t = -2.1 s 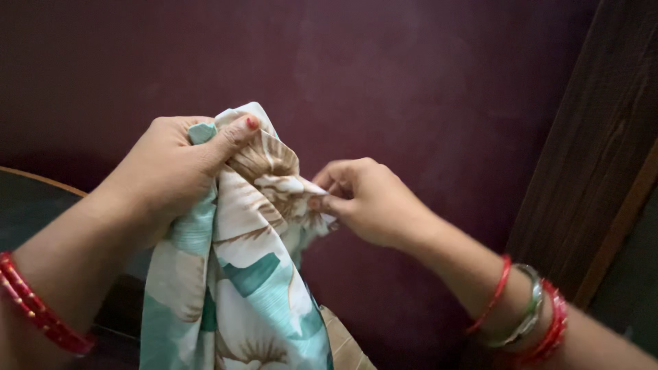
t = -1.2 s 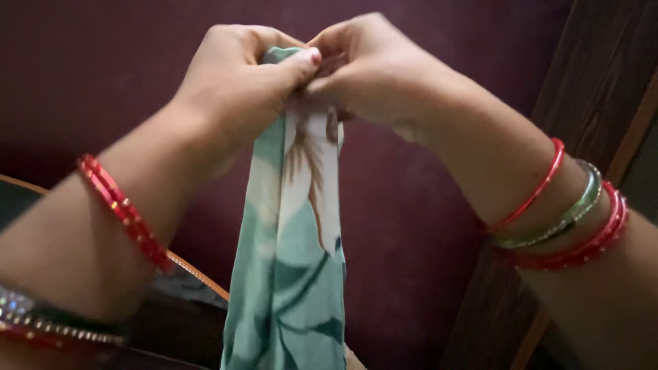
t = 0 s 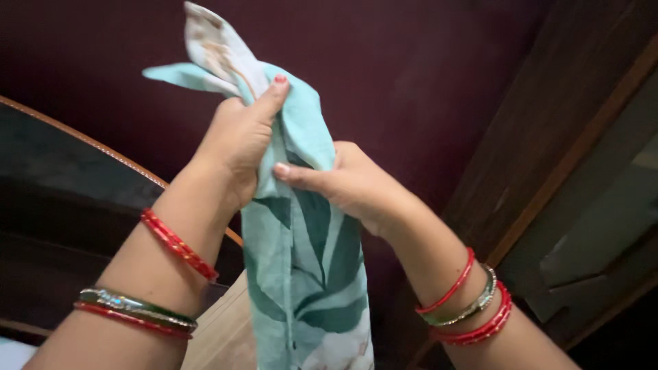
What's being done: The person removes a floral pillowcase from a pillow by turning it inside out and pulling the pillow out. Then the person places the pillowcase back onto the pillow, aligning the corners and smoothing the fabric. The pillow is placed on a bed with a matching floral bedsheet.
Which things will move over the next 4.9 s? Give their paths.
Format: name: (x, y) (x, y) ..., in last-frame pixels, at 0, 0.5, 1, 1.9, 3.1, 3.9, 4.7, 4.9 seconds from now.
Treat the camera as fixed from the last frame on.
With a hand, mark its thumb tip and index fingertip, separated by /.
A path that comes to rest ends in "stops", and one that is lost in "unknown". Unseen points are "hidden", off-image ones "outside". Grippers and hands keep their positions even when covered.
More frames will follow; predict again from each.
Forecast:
teal floral pillowcase: (303, 236) (282, 236) (312, 261) (325, 256) (477, 353) (476, 368) outside outside
left hand: (284, 77)/(305, 100) (285, 132)/(296, 147) (290, 138)/(304, 151) (350, 225)/(358, 215) (459, 312)/(439, 286) outside/(485, 353) outside outside
right hand: (276, 166)/(278, 165) (281, 186)/(276, 183) (284, 199)/(285, 192) (335, 255)/(333, 166) (478, 315)/(474, 307) (496, 365)/(488, 364) outside outside

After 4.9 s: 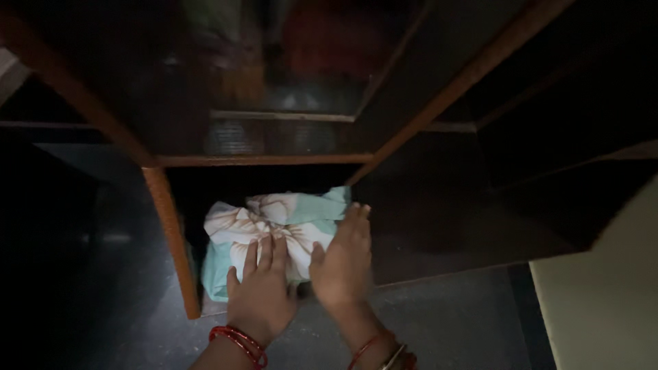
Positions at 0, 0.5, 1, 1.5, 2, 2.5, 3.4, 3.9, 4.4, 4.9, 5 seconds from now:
teal floral pillowcase: (280, 234) (269, 241) (300, 252) (300, 252) (300, 252) hidden hidden hidden hidden hidden hidden
beige pillow: (10, 74) (10, 74) (10, 74) (10, 74) (10, 74) (10, 74) (10, 74) outside outside hidden hidden
left hand: (293, 287)/(277, 235) (279, 273)/(266, 215) (135, 237)/(131, 159) unknown
right hand: (318, 244)/(360, 204) (296, 241)/(338, 201) (150, 209)/(147, 175) unknown

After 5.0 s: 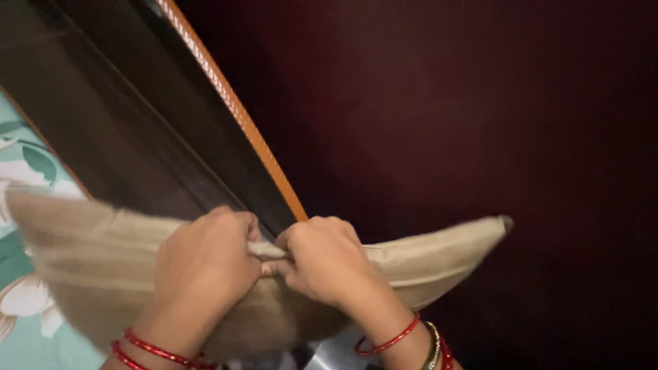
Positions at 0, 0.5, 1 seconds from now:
beige pillow: (252, 288) (294, 251) (299, 244)
left hand: (262, 259)/(249, 248) (306, 222)/(300, 183) (299, 241)/(282, 190)
right hand: (263, 271)/(288, 262) (307, 219)/(313, 222) (295, 225)/(325, 220)

